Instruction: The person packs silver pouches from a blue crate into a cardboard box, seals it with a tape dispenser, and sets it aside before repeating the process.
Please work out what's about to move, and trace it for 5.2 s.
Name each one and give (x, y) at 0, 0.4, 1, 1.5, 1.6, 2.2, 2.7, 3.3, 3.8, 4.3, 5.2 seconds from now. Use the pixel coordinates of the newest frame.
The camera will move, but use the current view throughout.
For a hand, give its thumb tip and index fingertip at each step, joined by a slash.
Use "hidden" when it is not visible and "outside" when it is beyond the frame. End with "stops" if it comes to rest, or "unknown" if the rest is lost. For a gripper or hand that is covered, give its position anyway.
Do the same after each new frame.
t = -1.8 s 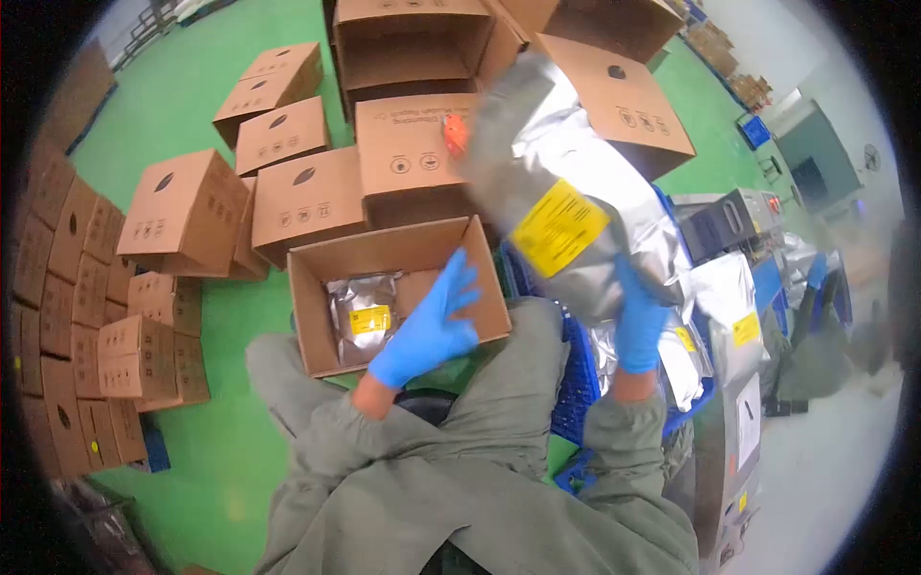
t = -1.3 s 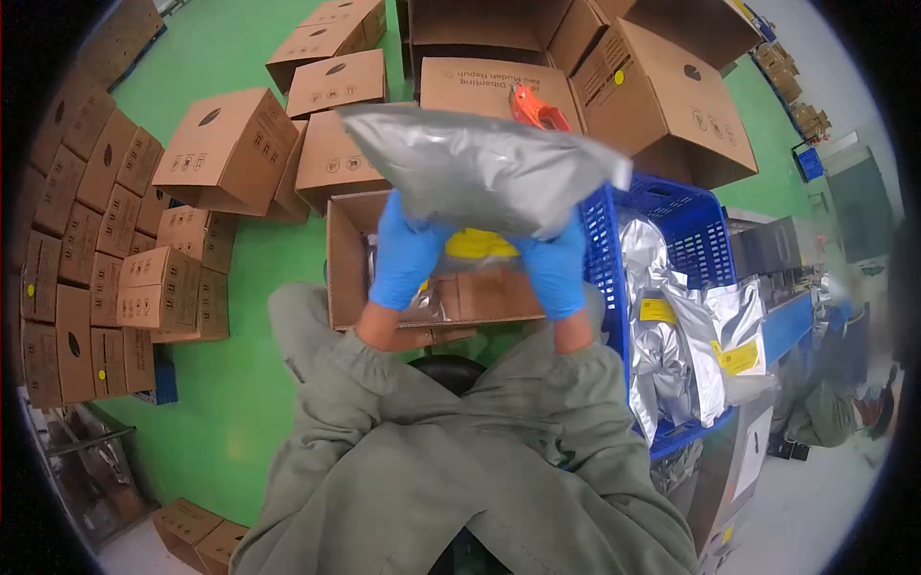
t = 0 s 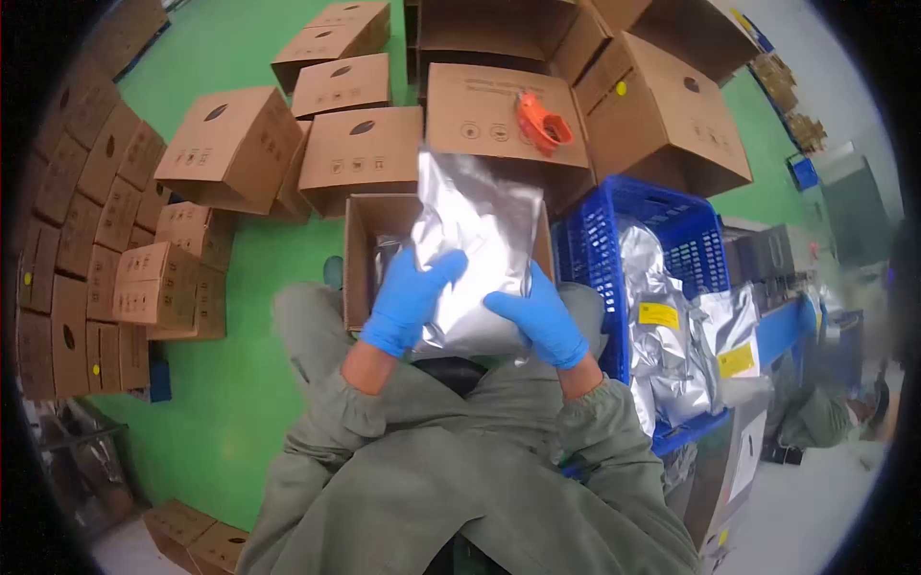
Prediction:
cardboard box: (368, 262) (368, 262) (368, 262) (368, 262) (368, 262) (368, 262) (368, 262) (447, 249) (444, 273) stops
silver pouch with yellow label: (475, 252) (426, 141) (399, 273) (397, 258) (397, 258) (397, 258) (397, 258) (397, 258) (397, 258) hidden hidden
silver pouch with yellow label: (665, 338) (665, 338) (660, 334) (687, 242) (668, 183) (471, 173) (472, 256) (484, 270) stops
silver pouch with yellow label: hidden hidden hidden hidden hidden (643, 245) (643, 245) (645, 247) (505, 253) (431, 180) (410, 272)
left hand: (464, 257)/(457, 242) (366, 199)/(362, 165) (422, 280)/(428, 272) (476, 286)/(474, 247) (527, 273)/(523, 208) (442, 230)/(413, 190) (469, 288)/(469, 268) (476, 323)/(484, 307) (471, 250)/(511, 237) (407, 257)/(387, 222) (448, 303)/(448, 257)
right hand: (490, 293)/(494, 252) (439, 247)/(468, 183) (668, 330)/(699, 320) (704, 299)/(724, 298) (684, 268)/(708, 254) (493, 221)/(505, 191) (626, 276)/(628, 261) (677, 235)/(682, 227) (578, 354)/(556, 328) (496, 196)/(481, 169) (766, 338)/(779, 338)

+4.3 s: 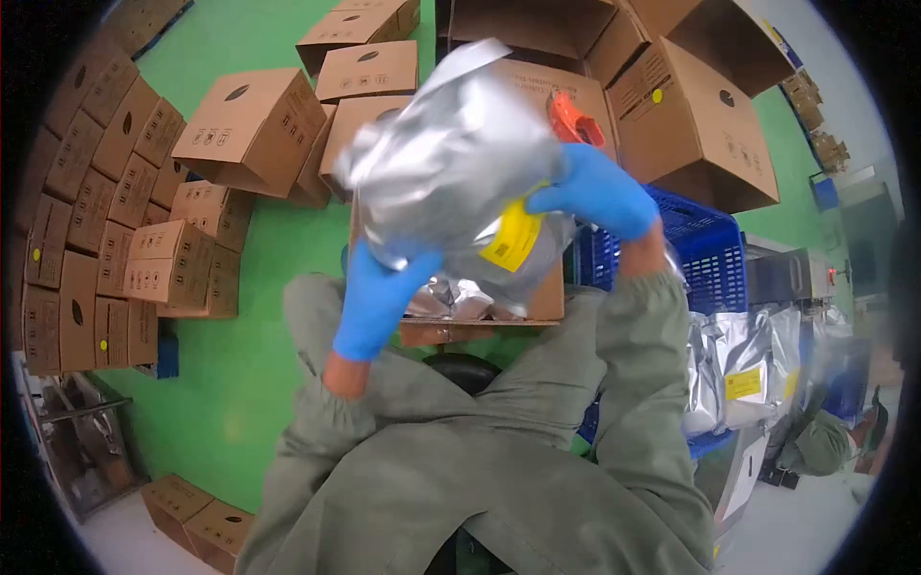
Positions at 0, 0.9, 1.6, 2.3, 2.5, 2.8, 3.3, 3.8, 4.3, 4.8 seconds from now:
cardboard box: (458, 295) (458, 295) (458, 295) (458, 295) (448, 258) (449, 249) (447, 248) stops
orange tape dispenser: (573, 122) (573, 122) (573, 122) (573, 122) (573, 122) (573, 122) (573, 122) (573, 122) (547, 119) (487, 272)
silver pouch with yellow label: (458, 180) (429, 267) (428, 264) (443, 259) (443, 259) (443, 259) (443, 259) hidden hidden hidden
silver pouch with yellow label: (784, 362) (786, 349) (686, 317) stops
left hand: (429, 262)/(410, 223) (465, 303)/(468, 255) (448, 314)/(461, 258) (359, 261)/(336, 246) (355, 249)/(350, 246) (430, 248)/(409, 220) (442, 297)/(417, 246) (433, 215)/(408, 181) (431, 220)/(420, 190) (453, 238)/(446, 221)
right hand: (526, 206)/(513, 176) (777, 363)/(790, 364) (757, 376)/(771, 381) (630, 249)/(629, 239) (534, 284)/(547, 294) (469, 264)/(485, 298) (537, 171)/(533, 166) (479, 243)/(482, 215) (539, 117)/(563, 90) (484, 297)/(502, 248)

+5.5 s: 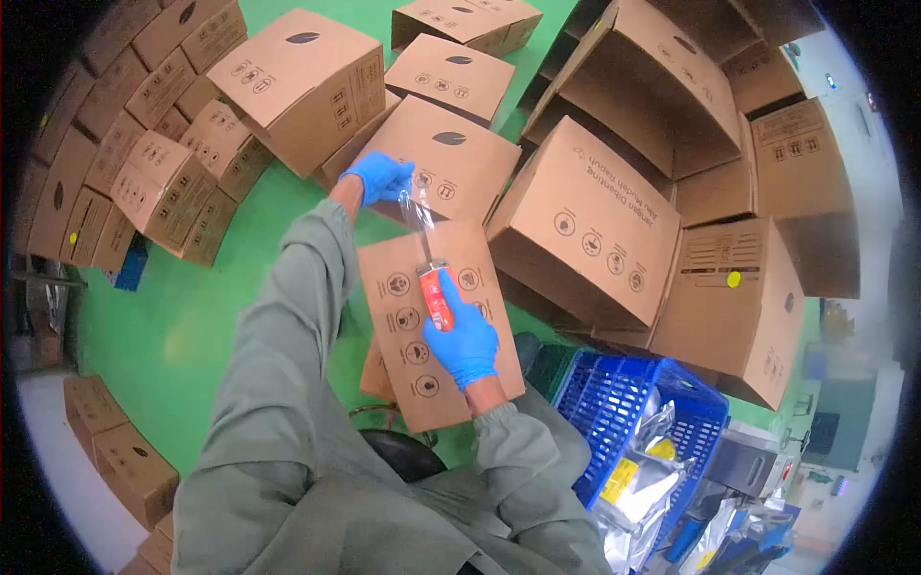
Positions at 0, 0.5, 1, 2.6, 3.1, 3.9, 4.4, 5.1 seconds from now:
cardboard box: (439, 323) (438, 320) (441, 327) (433, 322) (168, 166) (135, 161) stops
cardboard box: (299, 86) (299, 86) (299, 86) (299, 86) (299, 86) (306, 91) (368, 224) (442, 406)
orange tape dispenser: (436, 298) (437, 296) (475, 419) (638, 253) stops
silver pouch with yellow label: hidden hidden hidden hidden hidden hidden (704, 541) (678, 529)
left hand: (411, 165)/(410, 176) (435, 214)/(421, 206) (446, 420)/(467, 371) (342, 287)/(357, 289) (70, 203)/(87, 180) (293, 77)/(306, 76) (275, 327)/(275, 281) (345, 496)/(356, 478)
right hand: (436, 325)/(450, 276) (430, 312)/(445, 268) (470, 445)/(481, 402) (530, 329)/(503, 318) (230, 142)/(209, 145) (490, 469)/(486, 451) outside (658, 569)/(660, 572)

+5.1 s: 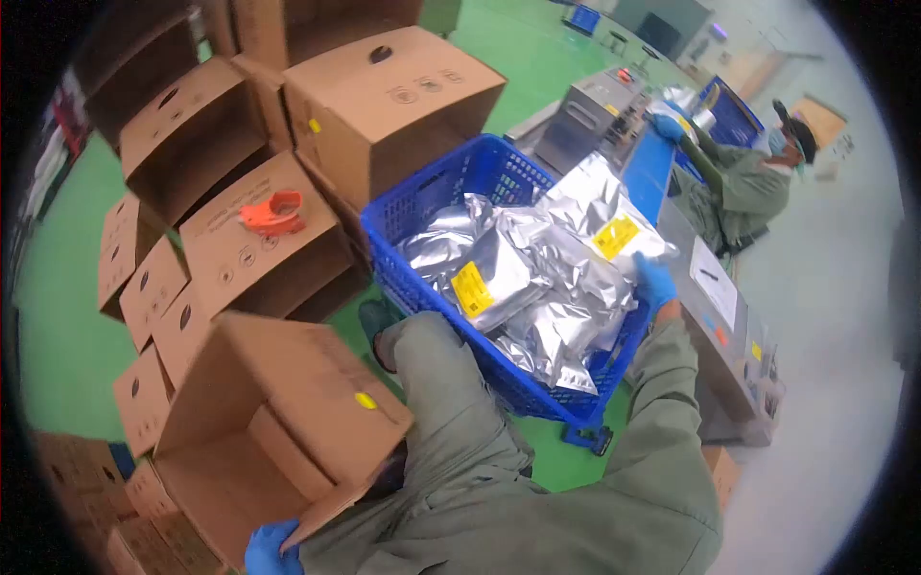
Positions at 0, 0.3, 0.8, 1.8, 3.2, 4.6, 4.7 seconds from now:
cardboard box: (273, 438) (280, 417) (265, 439) (299, 407) (308, 417) stops
silver pouch with yellow label: (494, 283) (494, 283) (494, 283) (494, 283) (338, 400) stops
silver pouch with yellow label: (604, 218) (598, 214) (254, 409) (291, 431) (291, 431) (291, 431) hidden
silver pouch with yellow label: hidden hidden hidden hidden hidden (276, 368) (285, 402)
left hand: (294, 537)/(288, 522) (323, 476)/(325, 472) (292, 468)/(248, 451) (326, 479)/(316, 474) (358, 444)/(333, 430) (255, 452)/(240, 436) (271, 458)/(245, 443)
right hand: (646, 252)/(656, 250) (623, 222)/(644, 207) (274, 403)/(234, 381) (346, 388)/(342, 360) (370, 415)/(364, 383) (282, 433)/(278, 406) (313, 450)/(316, 438)

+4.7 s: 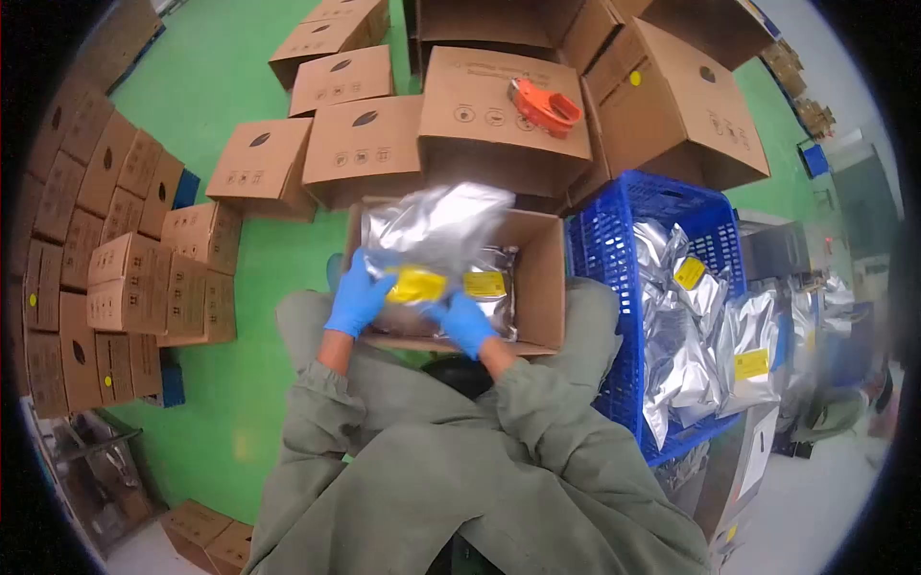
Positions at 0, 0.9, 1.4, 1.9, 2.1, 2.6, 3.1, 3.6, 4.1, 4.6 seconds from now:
cardboard box: (458, 277) (458, 277) (458, 277) (458, 277) (458, 277) (458, 277) (458, 277) (458, 277) (441, 271) (439, 264)
silver pouch with yellow label: (429, 252) (399, 278) (399, 278) (399, 278) (399, 278) (399, 278) (399, 278) (399, 278) hidden hidden
silver pouch with yellow label: hidden (705, 292) (485, 278) (487, 290) (487, 288) (491, 292) (511, 309) (511, 309) hidden hidden
silver pouch with yellow label: (696, 277) (696, 277) (696, 277) (696, 277) (696, 277) (695, 279) (727, 296) (540, 180) (421, 276) (417, 265)
left hand: (386, 285)/(370, 254) (511, 338)/(518, 307) (478, 271)/(472, 249) (464, 334)/(443, 318) (473, 323)/(482, 291) (492, 314)/(486, 268) (635, 335)/(638, 331) (520, 248)/(520, 232) (313, 317)/(300, 301) (330, 245)/(327, 243)
right hand: (430, 309)/(437, 302) (716, 328)/(722, 320) (489, 306)/(489, 274) (506, 337)/(511, 329) (662, 317)/(663, 304) (701, 300)/(715, 311) (754, 310)/(766, 312) (603, 276)/(608, 238) (471, 268)/(501, 210) (408, 298)/(405, 265)

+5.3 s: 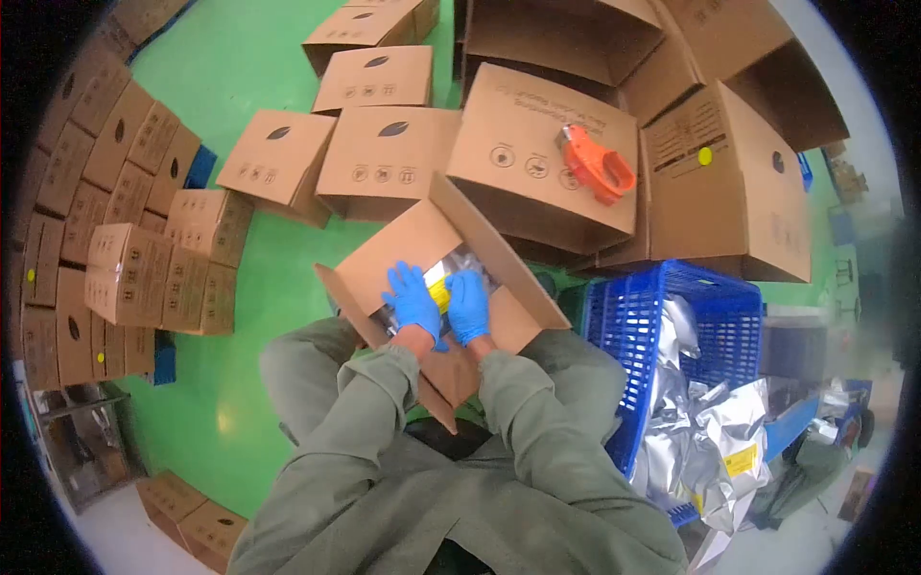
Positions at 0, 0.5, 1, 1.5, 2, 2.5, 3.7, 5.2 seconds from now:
cardboard box: (439, 295) (421, 315) (419, 306) (427, 305) (429, 306) (415, 305) (398, 288) (405, 287)
orange tape dispenser: (597, 164) (597, 164) (597, 164) (597, 164) (597, 164) (479, 277) (396, 279) (448, 367)
silver pouch with yellow label: (734, 446) (734, 446) (734, 446) (730, 421) hidden hidden hidden hidden
left hand: (432, 337)/(411, 266) (408, 340)/(398, 283) (409, 255)/(392, 225) (418, 259)/(396, 226) (412, 272)/(396, 236) (407, 269)/(396, 238) (363, 207)/(356, 208) (432, 366)/(439, 311)
right hand: (451, 280)/(449, 280) (448, 321)/(449, 283) (629, 374)/(651, 340) (719, 460)/(718, 456) (645, 240)/(666, 210) (460, 306)/(515, 226) (391, 303)/(397, 250) (444, 383)/(449, 352)

